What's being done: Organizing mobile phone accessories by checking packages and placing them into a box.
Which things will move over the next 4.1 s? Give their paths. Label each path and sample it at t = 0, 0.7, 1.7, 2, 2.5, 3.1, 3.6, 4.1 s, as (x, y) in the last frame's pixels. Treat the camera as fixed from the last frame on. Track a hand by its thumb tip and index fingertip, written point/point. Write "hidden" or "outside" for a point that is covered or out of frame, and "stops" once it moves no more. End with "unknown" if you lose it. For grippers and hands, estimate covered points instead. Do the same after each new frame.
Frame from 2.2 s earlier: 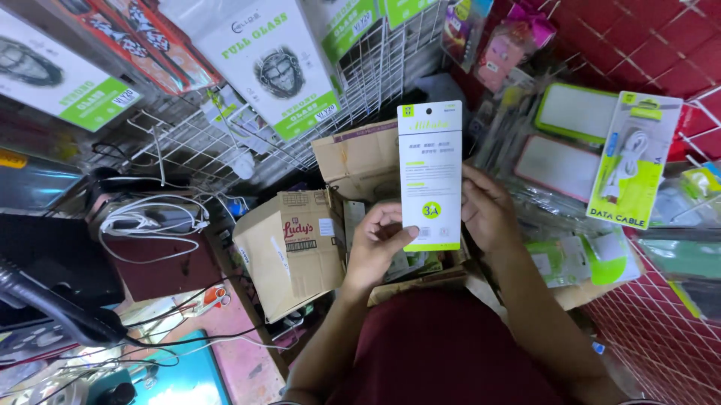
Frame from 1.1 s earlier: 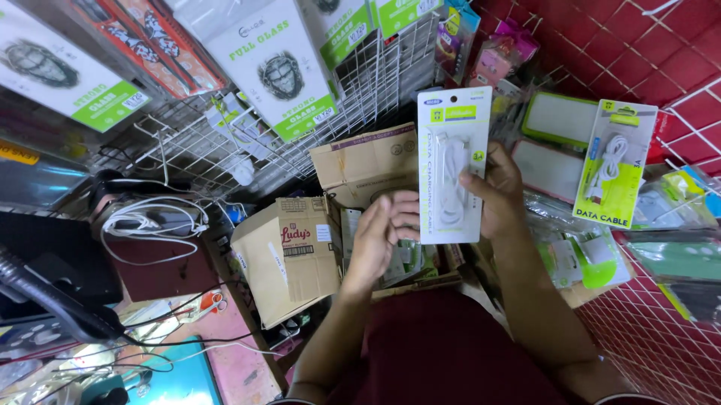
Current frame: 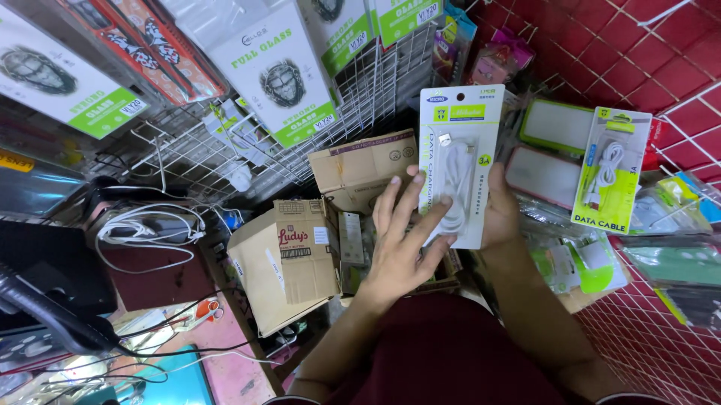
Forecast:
white charging cable package with blue logo: (458, 166) (458, 186) (473, 165) (484, 182) (477, 192) (504, 187) (542, 140) (550, 140)
left hand: (450, 236)/(447, 204) (452, 208)/(447, 167) (404, 57)/(399, 84) (424, 130)/(432, 131) (480, 172)/(464, 157) (494, 125)/(497, 124) (536, 86)/(534, 88) (550, 89)/(544, 91)
right hand: (501, 164)/(440, 147) (503, 187)/(456, 163) (453, 205)/(478, 165) (526, 177)/(472, 168) (495, 206)/(474, 175) (515, 205)/(500, 176) (586, 202)/(557, 180) (581, 216)/(572, 187)

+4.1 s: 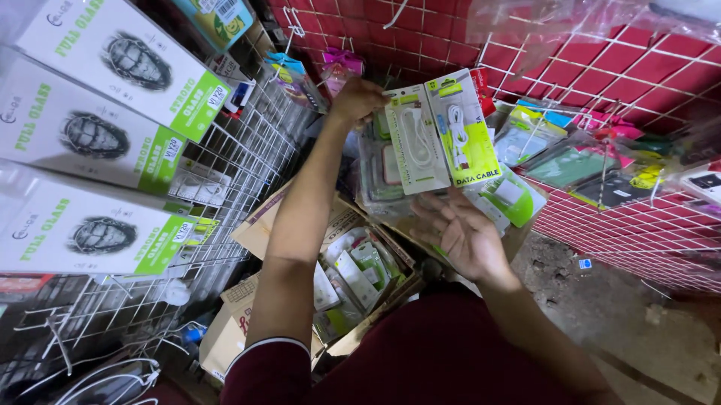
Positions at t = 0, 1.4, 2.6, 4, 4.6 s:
white charging cable package with blue logo: (416, 139) (369, 178) stops
white and green Alibaba cable package: hidden (362, 290) hidden (290, 251) (297, 271)
small green charger package: hidden (365, 273) (356, 277) hidden (345, 290)
left hand: (388, 101)/(385, 104) (354, 279)/(349, 277) (345, 295)/(336, 291) (316, 310)/(291, 280) (272, 288)/(231, 260)
right hand: (459, 207)/(442, 183) (367, 279)/(370, 264) (376, 295)/(375, 294) (318, 218)/(277, 234) (337, 240)/(306, 239)

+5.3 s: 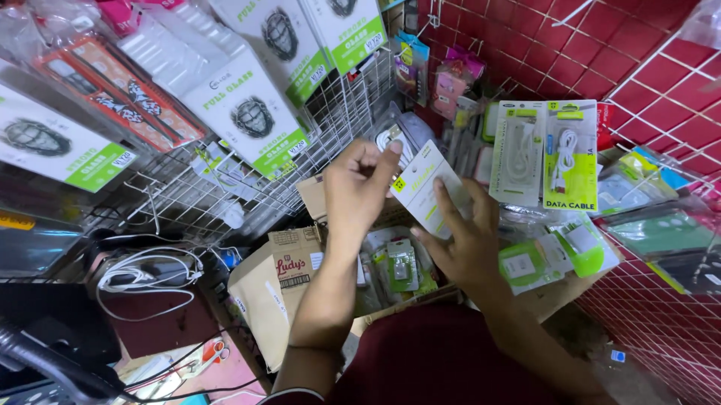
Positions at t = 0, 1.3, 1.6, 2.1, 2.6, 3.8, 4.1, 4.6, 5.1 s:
white and green Alibaba cable package: (435, 189) (450, 210) (454, 216) (471, 223) (515, 161) (544, 114) (561, 132) stops
left hand: (395, 147)/(392, 163) (450, 186)/(426, 188) (450, 169)/(433, 143) (451, 162)/(455, 164) (466, 119)/(467, 120) (498, 98)/(488, 101) (485, 90)/(478, 91) (382, 178)/(381, 176) (372, 262)/(361, 255)
right hand: (417, 231)/(438, 183) (450, 226)/(440, 198) (454, 235)/(445, 194) (495, 223)/(452, 206) (597, 187)/(588, 165) (628, 113)/(638, 88) (651, 109)/(659, 89) (450, 205)/(449, 194) (408, 266)/(406, 249)

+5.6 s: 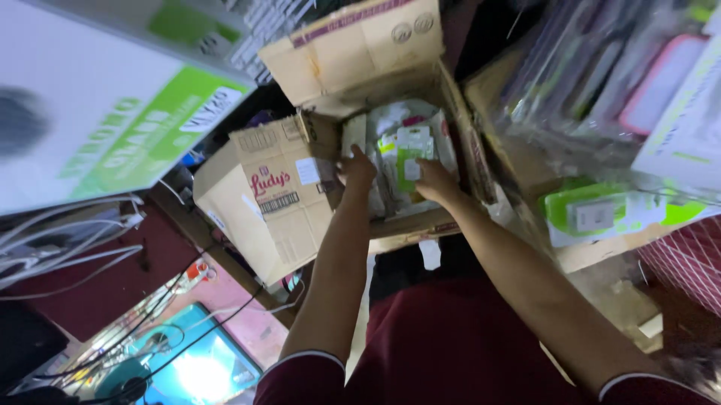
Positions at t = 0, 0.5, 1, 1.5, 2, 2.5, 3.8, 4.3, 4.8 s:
white and green Alibaba cable package: (357, 152) (394, 139) (451, 175) (547, 225) (590, 240) (601, 263) (517, 240) (564, 237) (572, 186)
small green charger package: (413, 160) (413, 174) stops
left hand: (367, 163)/(352, 144) (376, 181)/(380, 160) (424, 259)/(394, 220) (523, 322)/(532, 304) (565, 328)/(581, 316) (597, 336)/(616, 329) (535, 291)/(496, 214) (489, 207)/(505, 163) (386, 280)/(357, 247)
right hand: (418, 182)/(417, 160) (406, 142)/(399, 140) (482, 170)/(421, 148) (593, 215)/(493, 182) (650, 233)/(532, 200) (647, 244)/(541, 226) (520, 271)/(536, 214) (535, 276)/(610, 249) (571, 255)/(557, 184)

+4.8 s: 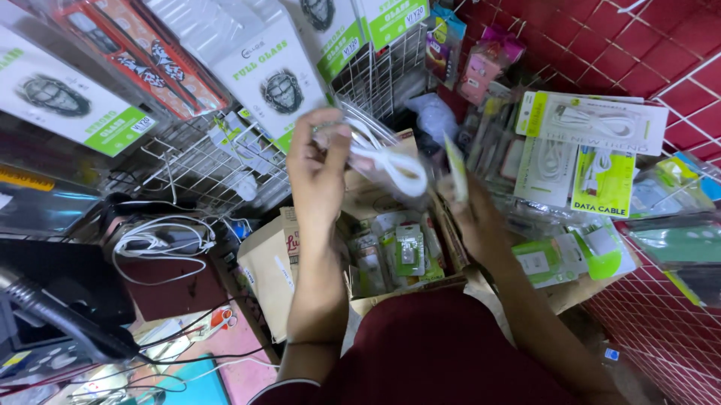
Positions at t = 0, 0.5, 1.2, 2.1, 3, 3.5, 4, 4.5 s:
white and green Alibaba cable package: (456, 171) (445, 205) (465, 226) (574, 155) (554, 161) stops
left hand: (342, 130)/(334, 115) (431, 178)/(425, 159) (442, 166)/(448, 166) (516, 133)/(511, 140) (452, 132)/(454, 130) (377, 213)/(374, 210) (400, 244)/(391, 226) (384, 229)/(385, 226)
right hand: (458, 203)/(453, 175) (472, 189)/(430, 187) (487, 222)/(443, 208) (659, 162)/(649, 150) (628, 171)/(649, 143) (408, 224)/(406, 206) (397, 258)/(402, 239) (410, 251)/(411, 237)

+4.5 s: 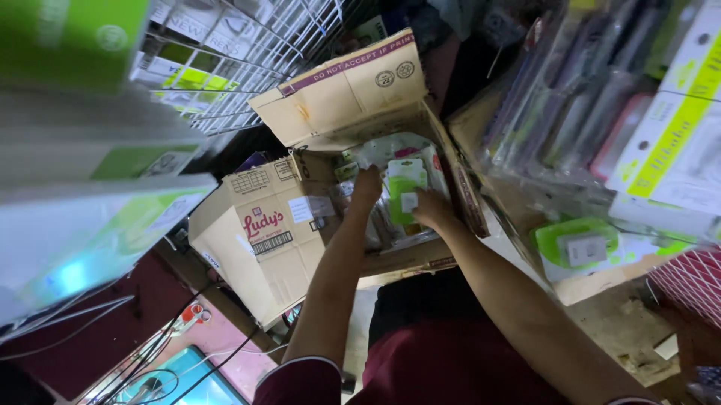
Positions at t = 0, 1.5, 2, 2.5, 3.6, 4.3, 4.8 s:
white and green Alibaba cable package: hidden (500, 259) (525, 312) (509, 338) (487, 369) (472, 277) (480, 242)
small green charger package: (407, 191) hidden hidden hidden hidden (405, 351) (405, 351)
left hand: (377, 178)/(378, 173) (504, 398)/(505, 386) (505, 401)/outside (516, 379)/(468, 374) (508, 391)/outside (397, 337)/(360, 281) (491, 342)/(499, 308)
right hand: (415, 210)/(413, 190) (529, 213)/(471, 193) (615, 271)/(486, 243) (580, 331)/(457, 280) (519, 349)/(474, 267) (448, 308)/(479, 283) (564, 216)/(445, 210)

